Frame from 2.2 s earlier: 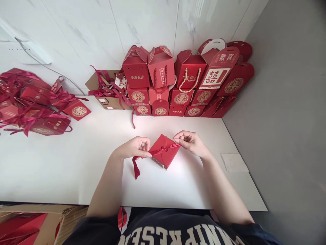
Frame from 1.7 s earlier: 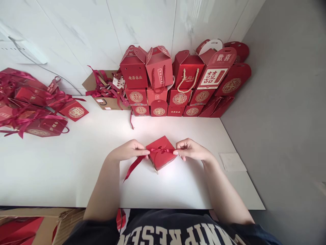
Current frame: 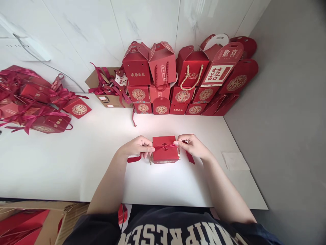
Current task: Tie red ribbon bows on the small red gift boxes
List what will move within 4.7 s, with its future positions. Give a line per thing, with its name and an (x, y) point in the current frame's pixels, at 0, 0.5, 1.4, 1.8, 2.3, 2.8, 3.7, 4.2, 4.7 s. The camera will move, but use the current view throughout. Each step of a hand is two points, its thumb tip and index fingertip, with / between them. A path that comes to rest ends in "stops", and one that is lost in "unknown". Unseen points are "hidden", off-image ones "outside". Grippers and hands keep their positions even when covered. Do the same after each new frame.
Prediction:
left hand: (154, 151)/(149, 156) (156, 154)/(159, 155) (165, 147)/(165, 149) (164, 148)/(165, 149) (163, 150)/(162, 152) (164, 152)/(165, 150) (164, 149)/(161, 149) (162, 148)/(155, 146) (161, 146)/(154, 146)
right hand: (175, 143)/(182, 150) (174, 144)/(181, 150) (173, 143)/(179, 150) (174, 143)/(179, 148) (175, 145)/(177, 152) (164, 147)/(159, 148) (164, 143)/(163, 146) (163, 148)/(161, 146) (166, 151)/(162, 150)

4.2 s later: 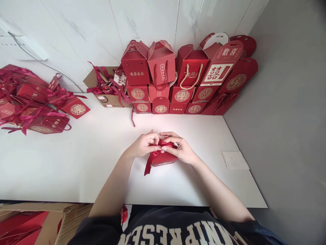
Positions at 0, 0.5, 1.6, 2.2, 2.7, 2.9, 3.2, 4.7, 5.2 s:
small red gift box: (164, 152) (164, 152) (164, 153) (164, 151) (164, 151) (164, 151) (163, 150) (166, 146) (166, 146)
red satin ribbon: (161, 146) (160, 148) (161, 149) (163, 146) (163, 147) (163, 146) (161, 145) (166, 142) (167, 143)
left hand: (162, 148)/(155, 146) (161, 146)/(154, 146) (163, 152)/(161, 149) (159, 147)/(163, 148) (159, 145)/(161, 148) (159, 145)/(161, 147) (153, 145)/(154, 145) (154, 141)/(154, 140) (155, 144)/(162, 148)
right hand: (163, 148)/(161, 146) (166, 151)/(162, 150) (165, 150)/(164, 150) (166, 147)/(166, 148) (167, 145)/(163, 144) (166, 146)/(163, 146) (167, 146)/(165, 147) (177, 140)/(176, 140) (176, 142)/(173, 142)

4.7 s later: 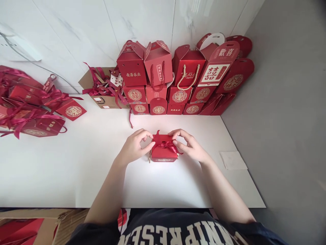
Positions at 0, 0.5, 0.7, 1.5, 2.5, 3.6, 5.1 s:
left hand: (152, 143)/(152, 142) (152, 146)/(161, 151) (155, 146)/(159, 141) (157, 149)/(160, 146) (153, 145)/(162, 142) (155, 142)/(159, 143) (158, 145)/(164, 141)
right hand: (175, 141)/(174, 142) (174, 144)/(171, 144) (173, 144)/(171, 144) (171, 146)/(172, 149) stops

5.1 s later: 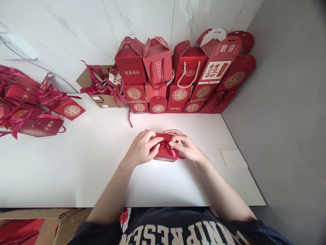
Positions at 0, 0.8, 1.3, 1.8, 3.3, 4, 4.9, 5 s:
left hand: (158, 144)/(164, 139) (164, 146)/(167, 143) (163, 146)/(170, 141) (158, 146)/(165, 149) (161, 143)/(161, 150) (161, 143)/(158, 153) (158, 142)/(155, 152) (158, 142)/(156, 152)
right hand: (170, 143)/(172, 149) (170, 143)/(171, 149) (171, 143)/(171, 147) (170, 145)/(169, 150) (173, 141)/(173, 150) (173, 142)/(174, 151) (176, 141)/(178, 151) (176, 141)/(179, 150)

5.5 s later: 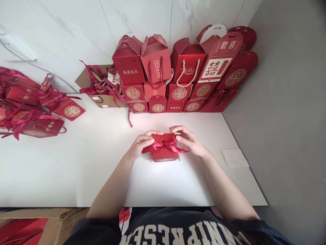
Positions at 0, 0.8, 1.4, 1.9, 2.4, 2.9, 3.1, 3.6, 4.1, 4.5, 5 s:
left hand: (155, 140)/(159, 147) (156, 139)/(152, 150) (157, 139)/(151, 150) (159, 146)/(160, 148) (151, 142)/(145, 146) (156, 152)/(149, 163) (158, 157)/(153, 168) (155, 152)/(151, 161) (156, 155)/(154, 162) (158, 147)/(155, 153) (158, 153)/(152, 155)
right hand: (178, 136)/(176, 139) (174, 146)/(183, 156) (179, 151)/(188, 159) (186, 140)/(183, 142) (172, 142)/(175, 146) (173, 140)/(176, 146) (173, 141)/(178, 147) (176, 136)/(179, 146) (175, 138)/(178, 146) (175, 141)/(182, 148) (177, 140)/(185, 145)

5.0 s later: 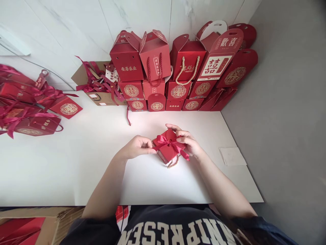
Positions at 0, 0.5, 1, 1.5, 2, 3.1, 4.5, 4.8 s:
small red gift box: (168, 147) (167, 149) (168, 149) (168, 149) (167, 151) (165, 150) (162, 148) (158, 143)
red satin ribbon: (168, 143) (167, 145) (170, 146) (170, 147) (167, 148) (163, 148) (161, 145) (159, 140)
left hand: (156, 151)/(150, 153) (154, 147)/(150, 145) (169, 145)/(168, 145) (168, 146)/(168, 146) (158, 146)/(156, 146) (157, 156)/(147, 154) (154, 142)/(147, 149) (153, 138)/(145, 146)
right hand: (176, 138)/(183, 143) (173, 135)/(180, 145) (173, 136)/(175, 146) (173, 136)/(170, 143) (184, 144)/(188, 154) (176, 148)/(180, 157) (170, 153)/(169, 150) (158, 155)/(149, 152)

